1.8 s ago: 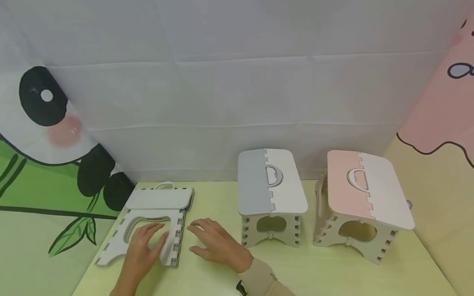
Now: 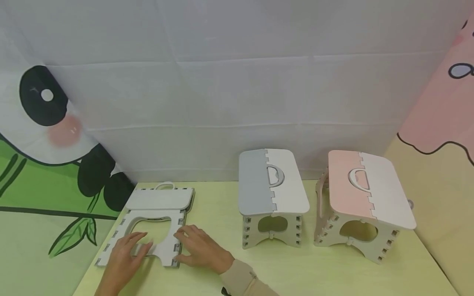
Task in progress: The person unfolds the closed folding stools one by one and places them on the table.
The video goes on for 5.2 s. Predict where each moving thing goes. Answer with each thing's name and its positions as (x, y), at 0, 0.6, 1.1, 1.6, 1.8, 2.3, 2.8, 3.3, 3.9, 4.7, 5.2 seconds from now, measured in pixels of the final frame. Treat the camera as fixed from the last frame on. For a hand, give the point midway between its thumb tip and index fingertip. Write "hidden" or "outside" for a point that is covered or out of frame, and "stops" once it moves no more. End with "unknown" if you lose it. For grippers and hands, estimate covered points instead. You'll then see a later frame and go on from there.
white and gray folded plastic stool: (151, 217) (151, 217) (151, 217) (151, 217) (151, 217) (151, 217) (151, 217) (152, 217) (154, 218) (159, 221) (162, 224)
left hand: (143, 240) (139, 242) (138, 245) (136, 248) (136, 249) (137, 250) (138, 249) (138, 250) (141, 252) (146, 256) (147, 260)
right hand: (169, 246) (163, 248) (161, 249) (159, 249) (158, 250) (155, 253) (153, 252) (153, 250) (156, 252) (161, 254) (161, 258)

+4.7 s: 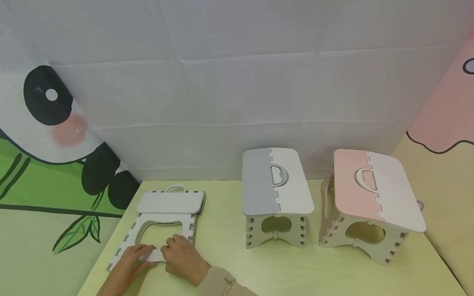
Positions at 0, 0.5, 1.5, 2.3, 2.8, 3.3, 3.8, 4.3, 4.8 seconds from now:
white and gray folded plastic stool: (162, 220) (165, 223) (170, 228) (174, 232) stops
left hand: (149, 254) (150, 258) (152, 271) (156, 270) (157, 271) (162, 275) (170, 274) (176, 263) (181, 258)
right hand: (163, 253) (163, 257) (165, 268) (167, 275) (167, 275) (170, 270) (177, 256) (183, 245) (187, 234)

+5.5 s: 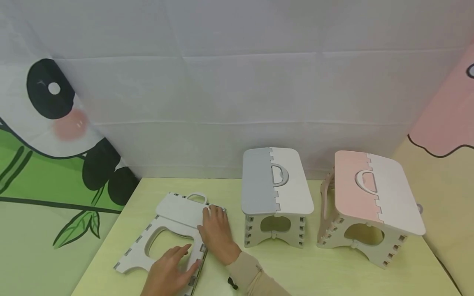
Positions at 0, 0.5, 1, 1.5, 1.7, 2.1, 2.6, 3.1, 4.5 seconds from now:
left hand: (190, 255) (195, 256) (193, 256) (191, 257) (190, 256) (190, 258) (187, 262) (184, 265) (177, 271)
right hand: (196, 218) (201, 213) (203, 215) (204, 217) (205, 219) (205, 221) (205, 224) (205, 229) (204, 225)

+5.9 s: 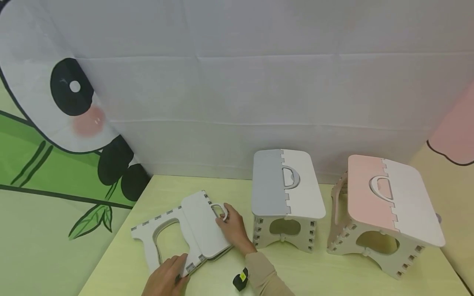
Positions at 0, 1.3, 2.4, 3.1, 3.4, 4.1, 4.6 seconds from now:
white and gray folded plastic stool: (184, 233) (184, 232) (183, 229) (184, 227) stops
right hand: (215, 209) (217, 208) (212, 198) (209, 194) (207, 193) (202, 187) (195, 186)

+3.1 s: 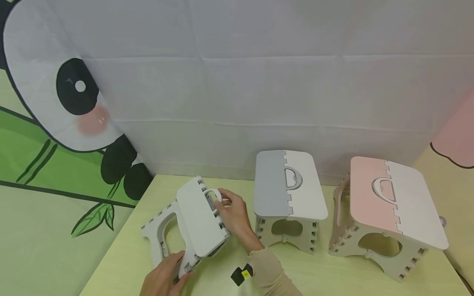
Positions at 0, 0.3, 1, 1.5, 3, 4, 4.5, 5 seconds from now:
left hand: (185, 265) (185, 263) (187, 260) (186, 259) (188, 255) stops
right hand: (211, 194) (209, 193) (205, 187) (198, 186) (185, 183) (174, 184) (167, 186) (162, 188)

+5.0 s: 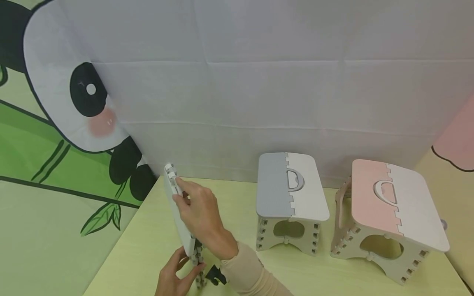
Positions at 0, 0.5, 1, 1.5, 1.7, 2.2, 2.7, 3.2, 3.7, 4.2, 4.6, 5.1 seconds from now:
right hand: (168, 187) (164, 190) (161, 195) (163, 191) (163, 192) (175, 191) (186, 202) (191, 212) (192, 221) (193, 229) (193, 236) (192, 243)

